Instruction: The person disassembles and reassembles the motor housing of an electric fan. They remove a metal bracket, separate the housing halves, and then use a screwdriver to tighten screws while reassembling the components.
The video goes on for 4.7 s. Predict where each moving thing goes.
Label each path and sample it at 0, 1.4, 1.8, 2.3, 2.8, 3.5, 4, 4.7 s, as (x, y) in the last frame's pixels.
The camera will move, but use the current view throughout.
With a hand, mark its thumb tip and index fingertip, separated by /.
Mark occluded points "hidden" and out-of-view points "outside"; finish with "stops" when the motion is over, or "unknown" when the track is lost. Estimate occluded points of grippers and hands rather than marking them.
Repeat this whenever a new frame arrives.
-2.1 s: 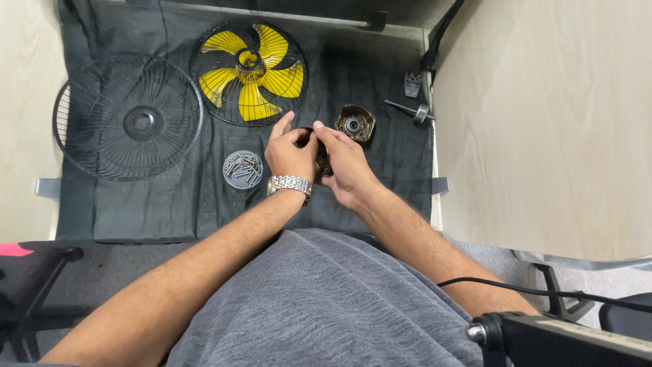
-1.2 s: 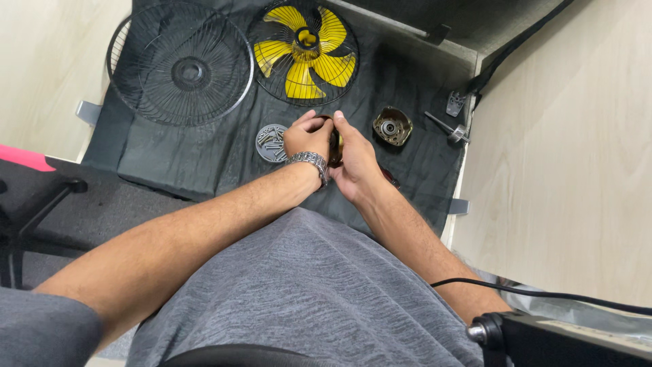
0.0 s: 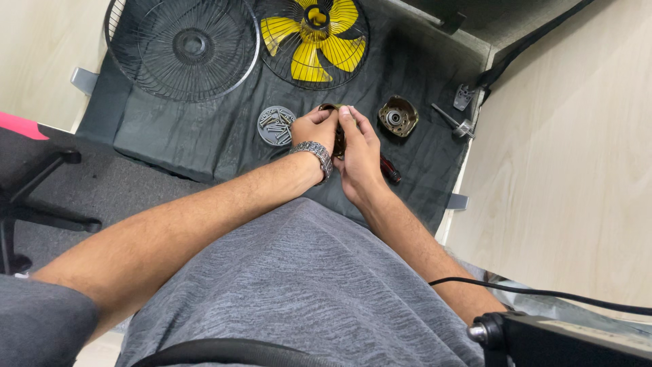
brass motor housing half with metal bracket: (336, 133) (338, 138) (340, 136) (301, 105) (301, 102) (305, 105) (307, 106) (308, 122)
left hand: (337, 111)/(341, 116) (340, 115)/(333, 114) (339, 112)/(334, 114) (287, 86)/(309, 87) (290, 78)/(324, 87) (301, 82)/(320, 91) (303, 78)/(323, 92) (312, 108)/(327, 110)
right hand: (347, 112)/(341, 107) (346, 109)/(336, 115) (347, 105)/(338, 112) (345, 114)/(345, 104) (321, 110)/(319, 114) (318, 117)/(321, 122) (323, 118)/(325, 123) (323, 132)/(323, 115)

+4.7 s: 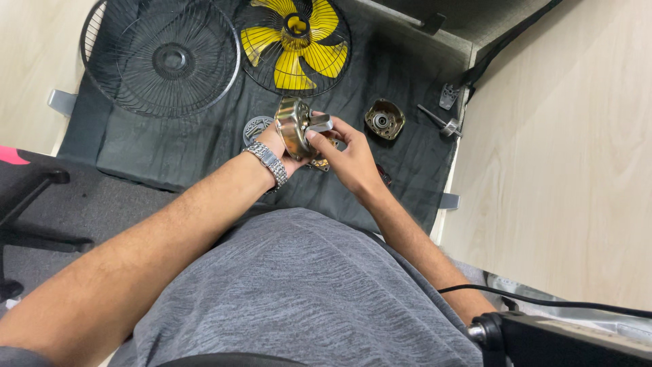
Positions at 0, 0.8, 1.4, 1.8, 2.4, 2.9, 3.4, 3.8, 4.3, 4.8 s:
brass motor housing half with metal bracket: (295, 127) (321, 130) (314, 149) (351, 157) (350, 161) (350, 157) (349, 158) (350, 160) (352, 153) (348, 147)
left hand: (300, 113)/(314, 114) (319, 107)/(326, 108) (305, 132)/(314, 131) (261, 136)/(259, 130) (261, 122)/(260, 118) (262, 126)/(256, 119) (260, 122)/(255, 121) (263, 127)/(256, 124) (265, 112)/(261, 114) (336, 134)/(341, 140)
right hand: (310, 136)/(310, 119) (322, 126)/(327, 110) (308, 148)/(316, 132) (363, 147)/(350, 146) (369, 148)/(351, 149) (365, 146)/(349, 148) (365, 145)/(348, 148) (364, 147)/(348, 151) (369, 138)/(350, 146) (355, 135)/(345, 136)

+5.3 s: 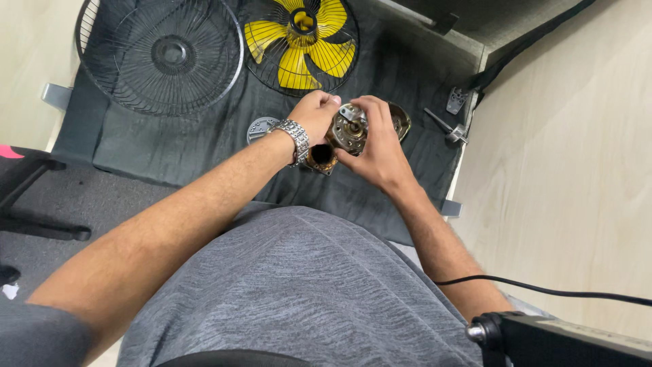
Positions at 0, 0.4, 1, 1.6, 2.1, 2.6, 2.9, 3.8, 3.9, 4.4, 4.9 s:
brass motor housing half with metal bracket: (349, 127) (352, 112) (348, 107) (336, 92) (342, 78) (346, 74) (348, 69) (360, 55) (363, 54) (369, 60) (382, 89)
small steel screw: hidden hidden hidden (344, 66) (376, 78) (375, 73) (377, 73) (386, 69) hidden hidden hidden
left hand: (335, 100)/(336, 107) (337, 84)/(345, 91) (349, 88)/(345, 83) (342, 72)/(336, 63) (325, 57)/(322, 44) (333, 57)/(325, 35) (334, 53)/(326, 29) (354, 47)/(327, 5) (363, 49)/(356, 24) (374, 45)/(375, 38) (381, 69)/(388, 69)
right hand: (340, 153)/(355, 102) (345, 139)/(358, 73) (353, 82)/(351, 81) (348, 66)/(351, 75) (392, 73)/(377, 78) (386, 69)/(379, 76) (390, 67)/(384, 79) (403, 71)/(393, 76) (403, 65)/(395, 73) (411, 71)/(401, 70) (424, 96)/(398, 89)

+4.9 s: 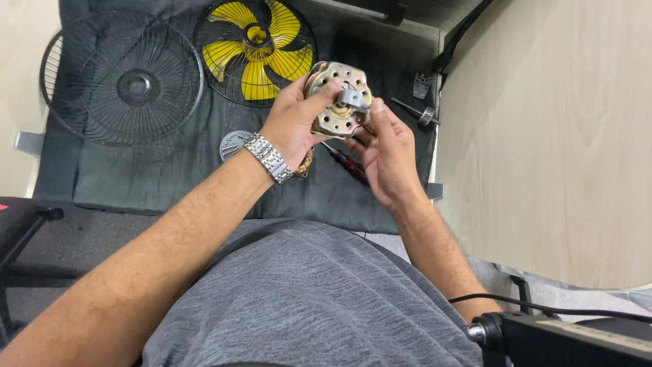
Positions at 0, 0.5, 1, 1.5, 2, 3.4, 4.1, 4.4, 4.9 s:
brass motor housing half with metal bracket: (339, 100) (329, 102) (306, 93) (313, 92) (331, 77) (356, 140) (384, 174) (372, 165) (361, 154)
left hand: (334, 81)/(341, 79) (331, 91)/(333, 81) (329, 96)/(309, 76) (344, 100)/(315, 72) (370, 100)/(329, 67) (263, 148)/(260, 142) (237, 154)/(238, 148) (236, 161)/(235, 150) (255, 136)/(247, 128)
right hand: (380, 101)/(355, 97) (373, 100)/(345, 101) (341, 103)/(336, 105) (345, 102)/(345, 100) (360, 97)/(356, 95) (357, 153)/(351, 156) (375, 184)/(376, 179) (368, 174)/(368, 171) (371, 157)/(359, 158)

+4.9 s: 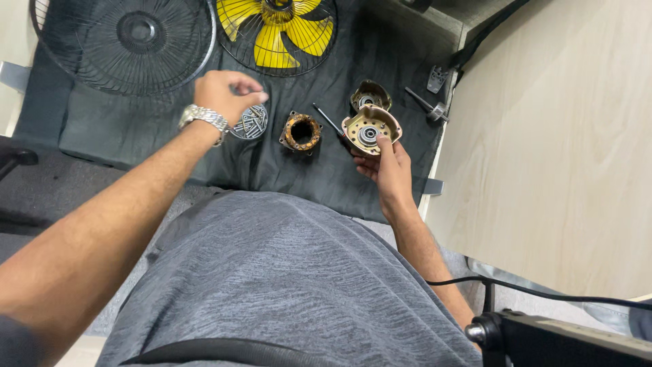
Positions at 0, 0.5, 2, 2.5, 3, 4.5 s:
brass motor housing half with metal bracket: (372, 131) (343, 111) (330, 117) (320, 125) (313, 142) (321, 156)
left hand: (264, 97)/(258, 87) (323, 123)/(322, 116) (317, 120)/(314, 119) (306, 133)/(304, 130) (302, 146)/(296, 129) (310, 163)/(311, 159)
right hand: (382, 135)/(369, 136) (349, 118)/(343, 115) (315, 128)/(321, 120) (307, 139)/(309, 130) (304, 155)/(304, 149) (307, 171)/(307, 162)

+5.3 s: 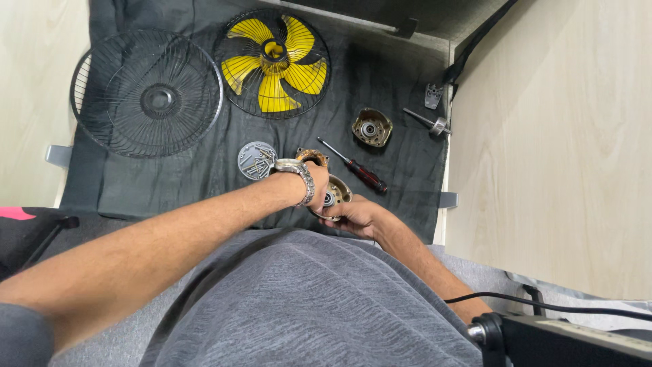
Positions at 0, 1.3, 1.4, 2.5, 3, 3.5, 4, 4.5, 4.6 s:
brass motor housing half with metal bracket: (331, 197) (331, 205) (331, 200) (347, 169) (342, 168) (345, 168) (349, 149) (349, 138) (348, 138)
left hand: (316, 209)/(314, 202) (320, 221)/(322, 217) (319, 215)/(321, 209) (334, 183)/(320, 171) (328, 183)/(317, 172) (333, 183)/(319, 170) (336, 163)/(335, 142) (325, 152)/(340, 119) (325, 156)/(336, 119)
right hand: (322, 213)/(320, 205) (325, 220)/(324, 217) (324, 213)/(324, 210) (340, 179)/(341, 178) (334, 178)/(337, 178) (337, 178)/(338, 178) (341, 160)/(342, 154) (340, 150)/(340, 141) (338, 151)/(337, 142)

